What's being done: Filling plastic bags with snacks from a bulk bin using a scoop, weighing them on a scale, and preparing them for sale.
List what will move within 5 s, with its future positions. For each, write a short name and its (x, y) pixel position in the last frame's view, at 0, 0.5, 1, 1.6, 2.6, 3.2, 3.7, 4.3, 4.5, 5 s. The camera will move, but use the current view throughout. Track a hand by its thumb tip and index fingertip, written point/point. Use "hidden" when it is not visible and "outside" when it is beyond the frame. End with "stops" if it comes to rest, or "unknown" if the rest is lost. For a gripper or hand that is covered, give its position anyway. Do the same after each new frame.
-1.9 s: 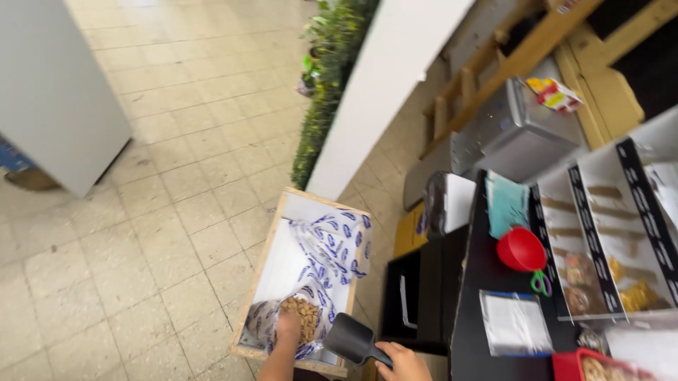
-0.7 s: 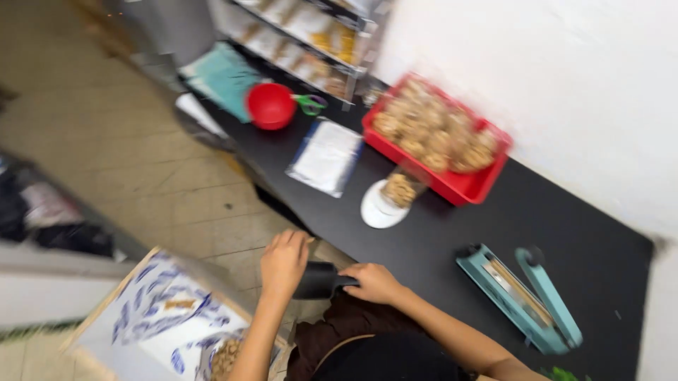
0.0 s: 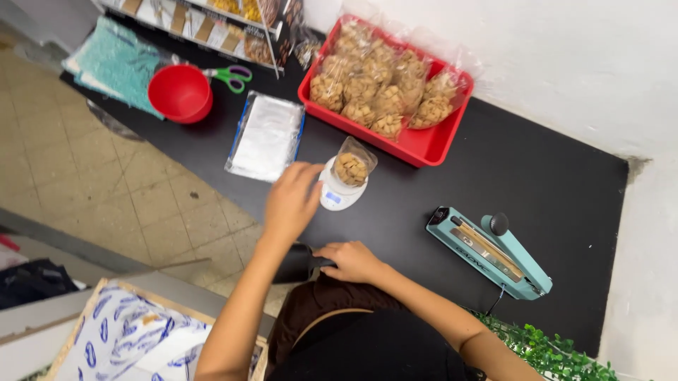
black plastic scoop: (296, 264) (285, 284) (281, 293) (282, 290) (274, 302) (273, 311) (286, 287) (314, 266) (308, 263) (292, 273)
left hand: (320, 182)/(323, 169) (289, 294)/(279, 266) (283, 300)/(280, 273) (282, 297)/(280, 269) (232, 371)/(235, 369) (230, 357)/(233, 356) (194, 343)/(189, 354) (332, 174)/(325, 152) (293, 221)/(289, 210) (264, 319)/(260, 310)
right hand: (322, 267)/(316, 255) (293, 287)/(276, 273) (291, 299)/(278, 287) (292, 296)/(278, 285) (305, 298)/(291, 289) (306, 309)/(292, 297) (320, 289)/(307, 278) (339, 270)/(330, 257) (338, 267)/(328, 254) (326, 273)/(313, 263)

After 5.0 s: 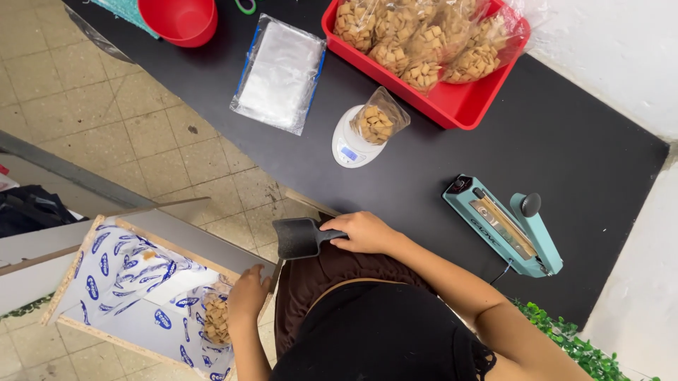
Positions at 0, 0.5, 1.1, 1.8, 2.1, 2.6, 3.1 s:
black plastic scoop: (300, 238) (309, 246) (284, 249) (264, 265) (268, 263) (253, 278) (256, 303)
clear bag filled with snacks: (377, 120) (377, 120) (374, 123) (420, 104) (487, 76) (459, 82) (449, 88)
left hand: (267, 277)/(263, 267) (314, 252)/(307, 234) (291, 257)/(282, 248) (269, 263)/(260, 254) (272, 260)/(263, 251) (258, 274)/(249, 267) (259, 314)/(255, 314)
right hand: (335, 241)/(322, 229) (318, 252)/(310, 242) (357, 145)/(364, 124) (469, 92)/(462, 94) (524, 59)/(526, 67) (481, 71)/(497, 60) (397, 102)/(391, 98)

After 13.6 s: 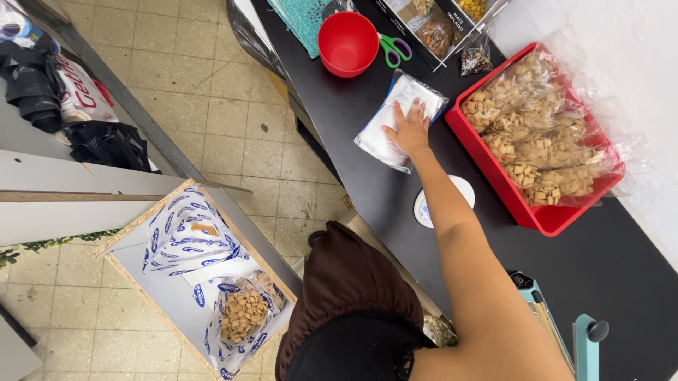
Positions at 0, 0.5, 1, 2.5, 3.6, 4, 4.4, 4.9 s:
empty clear plastic bag: (398, 125) (398, 128) (307, 161) outside outside outside outside outside
right hand: (381, 126)/(395, 101) (402, 127)/(408, 110) (318, 149)/(313, 128) outside outside outside outside outside

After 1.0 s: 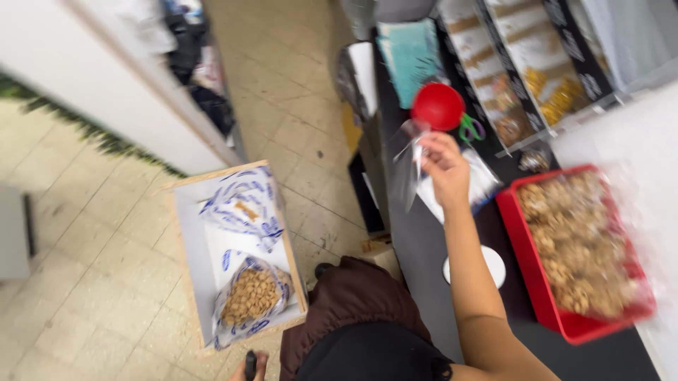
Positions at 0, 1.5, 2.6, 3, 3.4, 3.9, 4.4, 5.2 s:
black plastic scoop: (251, 367) outside outside outside outside outside outside outside
empty clear plastic bag: (409, 164) outside outside outside outside outside outside outside
left hand: (266, 355)/(266, 357) outside outside outside outside outside outside outside
right hand: (419, 159)/(422, 143) (242, 377)/(245, 379) outside outside outside (230, 366)/outside (217, 336)/(236, 342) (212, 340)/(207, 345)

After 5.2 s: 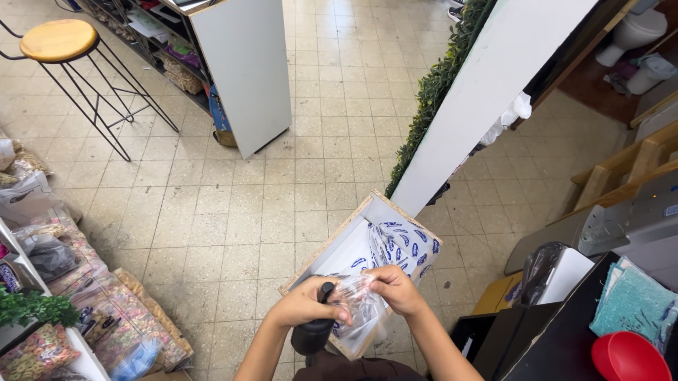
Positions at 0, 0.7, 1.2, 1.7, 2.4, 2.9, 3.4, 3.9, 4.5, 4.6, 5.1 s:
black plastic scoop: (314, 328) (320, 330) (311, 342) (301, 343) (306, 347) (309, 356) (306, 364) (303, 361) (300, 361) (301, 357) (315, 359)
empty clear plastic bag: (358, 309) (353, 318) (347, 323) (351, 326) (354, 331) (350, 344) (349, 363) (348, 361) (345, 354) (348, 349) (367, 351)
left hand: (351, 319)/(355, 306) (336, 331)/(339, 326) (338, 313)/(338, 321) (339, 338)/(317, 326) (334, 357)/(344, 353) (330, 353)/(334, 359) (335, 360)/(332, 368) (336, 355)/(344, 354) (341, 355)/(340, 353) (343, 354)/(351, 347) (346, 366)/(353, 361)
right hand: (367, 286)/(356, 285) (368, 307)/(366, 316) (356, 336)/(351, 333) (369, 305)/(352, 306) (374, 312)/(366, 320) (366, 337)/(363, 345) (370, 361)/(357, 367) (378, 367)/(365, 377) (360, 375)/(341, 371) (363, 366)/(349, 364) (399, 338)/(372, 344)

